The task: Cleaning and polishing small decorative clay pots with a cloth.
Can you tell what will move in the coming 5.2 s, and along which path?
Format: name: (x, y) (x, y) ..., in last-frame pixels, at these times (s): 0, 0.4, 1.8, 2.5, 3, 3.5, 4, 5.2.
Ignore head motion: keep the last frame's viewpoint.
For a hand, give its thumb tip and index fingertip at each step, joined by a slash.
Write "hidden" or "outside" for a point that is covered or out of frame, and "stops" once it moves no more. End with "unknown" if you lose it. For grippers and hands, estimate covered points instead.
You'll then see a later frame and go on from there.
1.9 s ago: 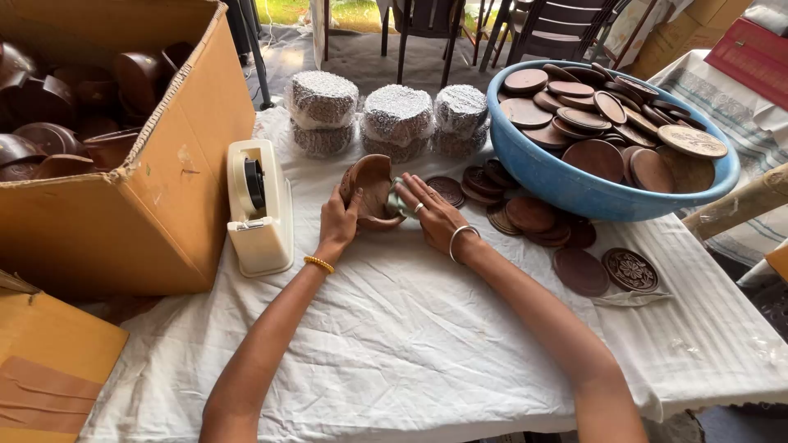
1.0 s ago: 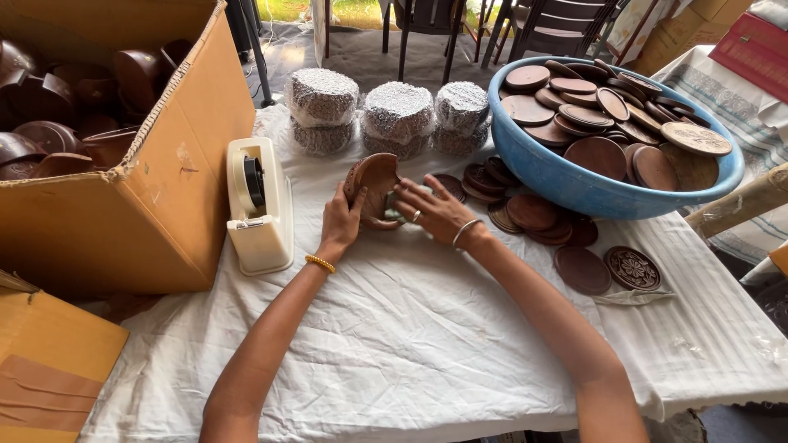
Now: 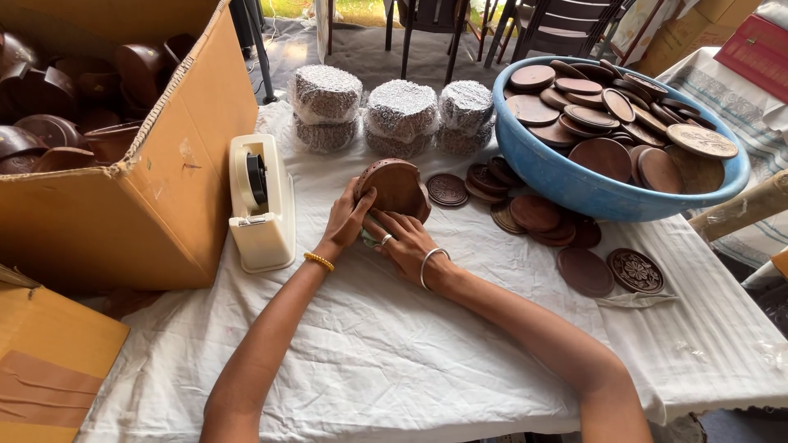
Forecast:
small green cloth: (371, 236) (377, 236) (379, 232) (393, 221) (391, 219) (385, 225) (395, 225) (401, 212)
left hand: (372, 188)/(371, 180) (370, 189)/(372, 191) (372, 189)/(375, 167) (370, 188)/(374, 167) (385, 198)/(374, 164) (374, 197)/(367, 163) (374, 197)/(366, 172) (379, 204)/(371, 176)
right hand: (376, 248)/(364, 220) (394, 244)/(369, 227) (379, 236)/(372, 222) (405, 214)/(393, 211) (405, 209)/(399, 219) (390, 227)/(387, 216) (415, 225)/(408, 224) (409, 211)/(404, 208)

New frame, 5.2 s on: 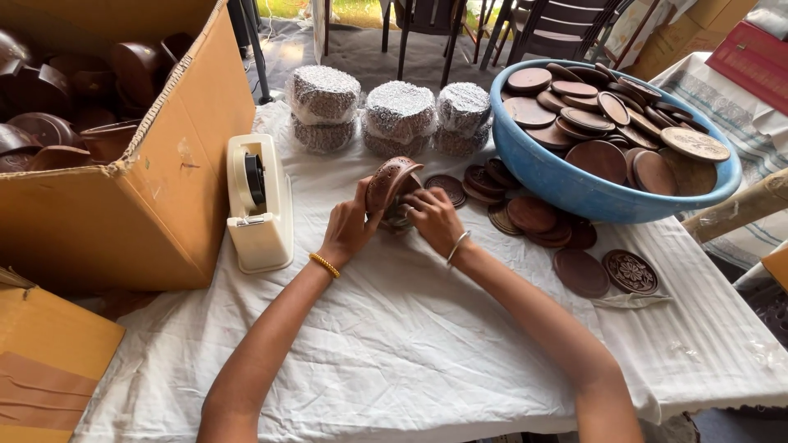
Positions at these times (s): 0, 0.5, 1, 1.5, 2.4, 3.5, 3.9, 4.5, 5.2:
small green cloth: (401, 213) (421, 187) (395, 222) (422, 186) (410, 189) (401, 211) (419, 182) (400, 218) (411, 198)
left hand: (380, 205)/(372, 177) (380, 203)/(372, 177) (380, 207)/(372, 177) (381, 203)/(373, 179) (376, 204)/(368, 177) (404, 223)/(377, 169) (397, 209)/(374, 163) (390, 201)/(366, 157) (392, 204)/(364, 160)
right hand: (410, 212)/(404, 209) (422, 210)/(422, 208) (408, 225)/(404, 218) (415, 211)/(412, 205) (411, 217)/(396, 212) (412, 223)/(407, 201) (421, 185)/(426, 171) (410, 225)/(400, 210) (418, 211)/(408, 196)

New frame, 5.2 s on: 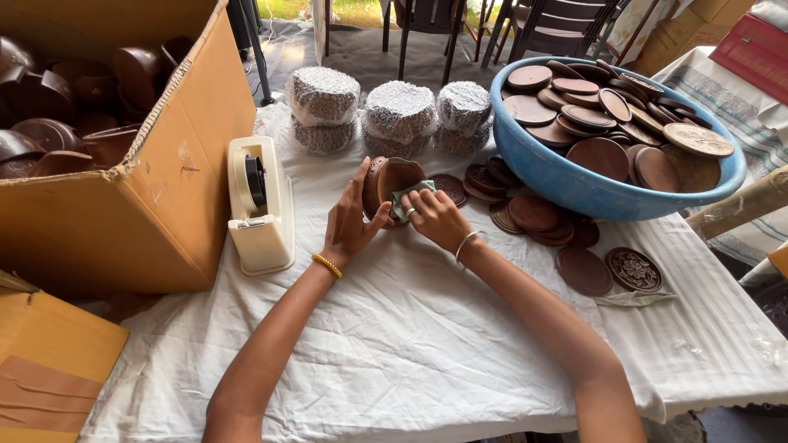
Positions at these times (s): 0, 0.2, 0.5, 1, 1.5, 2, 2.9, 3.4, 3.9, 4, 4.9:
small green cloth: (410, 197) (402, 207) (392, 216) (399, 215) (388, 218) (397, 212) (402, 198) (392, 224) (405, 206) (395, 215) (398, 220)
left hand: (390, 203)/(362, 159) (393, 202)/(362, 159) (390, 199)/(356, 159) (373, 188)/(347, 167) (374, 189)/(347, 166) (386, 198)/(355, 159) (375, 198)/(361, 161) (374, 199)/(369, 164) (379, 200)/(379, 171) (378, 200)/(376, 178) (376, 200)/(373, 181)
right hand: (417, 210)/(406, 195) (415, 216)/(404, 199) (404, 230)/(393, 208) (405, 216)/(400, 206) (399, 218)/(384, 216) (402, 227)/(396, 209) (405, 226)/(397, 213) (403, 230)/(382, 216) (418, 222)/(403, 204) (413, 234)/(396, 205) (408, 221)/(397, 216)

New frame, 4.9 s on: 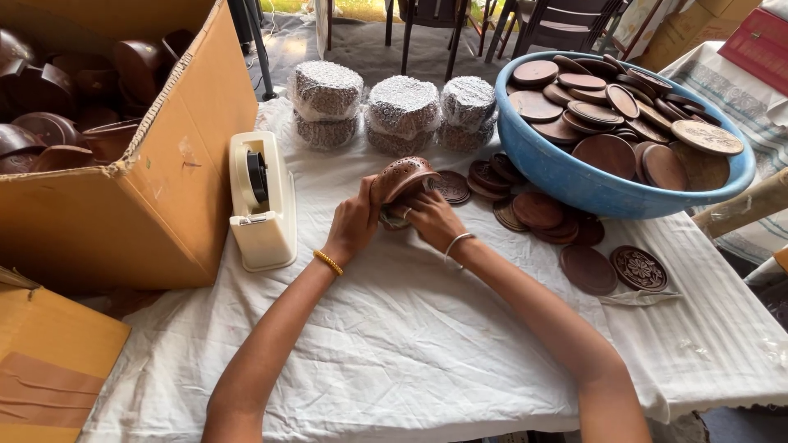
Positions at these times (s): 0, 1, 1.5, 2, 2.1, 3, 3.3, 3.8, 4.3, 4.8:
brown carved round pot: (404, 187) (394, 184) (383, 184) (382, 183) (382, 183) (385, 186) (391, 189) (382, 186) (393, 191) (385, 188)
small green cloth: (400, 217) (416, 187) (425, 206) (427, 204) (428, 180) (426, 203) (440, 171) (411, 191) (435, 177) (420, 198)
left hand: (379, 196)/(375, 178) (371, 192)/(365, 172) (361, 186)/(356, 174) (359, 186)/(357, 173) (359, 185)/(355, 173) (364, 185)/(360, 176) (369, 188)/(368, 183) (360, 185)/(363, 182) (367, 189)/(368, 179) (363, 185)/(360, 173)
right hand: (411, 218)/(399, 213) (441, 195)/(418, 175) (438, 202)/(424, 199) (445, 199)/(428, 194) (447, 192)/(432, 169) (436, 205)/(424, 190) (448, 182)/(449, 156) (435, 210)/(404, 186) (438, 188)/(438, 160) (434, 200)/(417, 190)

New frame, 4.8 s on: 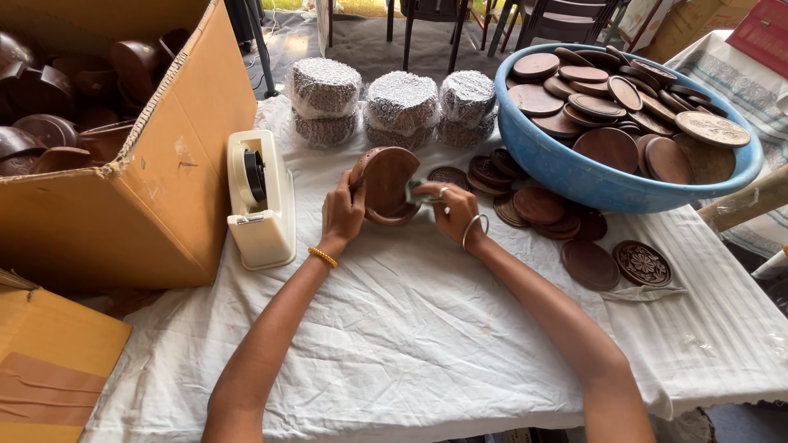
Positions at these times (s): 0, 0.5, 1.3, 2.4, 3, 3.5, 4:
small green cloth: (420, 194) (407, 175) (424, 174) (402, 177) (415, 196) (421, 176) (420, 181)
right hand: (434, 197)/(416, 187) (436, 205)/(406, 171) (441, 189)/(427, 169) (430, 207)/(404, 176) (424, 210)/(417, 190) (432, 197)/(423, 173) (428, 197)/(425, 179)

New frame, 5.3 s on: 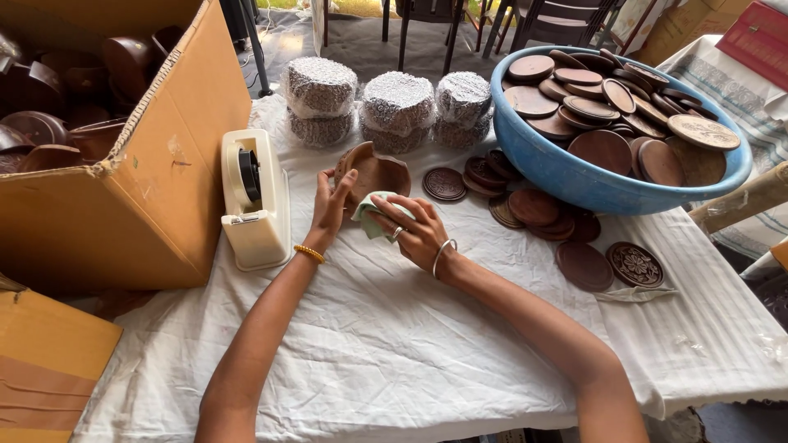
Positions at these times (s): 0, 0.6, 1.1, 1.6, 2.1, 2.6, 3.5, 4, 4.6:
small green cloth: (374, 213) (367, 236) (394, 205) (392, 207) (402, 194) (396, 209) (412, 208) (397, 205) (418, 188)
left hand: (350, 172)/(344, 174) (358, 177)/(355, 182) (379, 199)/(348, 160) (384, 203)/(358, 163) (385, 202)/(355, 161) (388, 207)/(362, 159) (379, 190)/(359, 165) (392, 206)/(365, 157) (389, 199)/(358, 157)
right hand: (387, 229)/(371, 213) (381, 244)/(370, 228) (412, 220)/(396, 200) (392, 220)/(391, 204) (406, 204)/(412, 196) (402, 219)/(398, 206) (414, 207)/(421, 200) (408, 215)/(401, 199) (421, 193)/(432, 181)

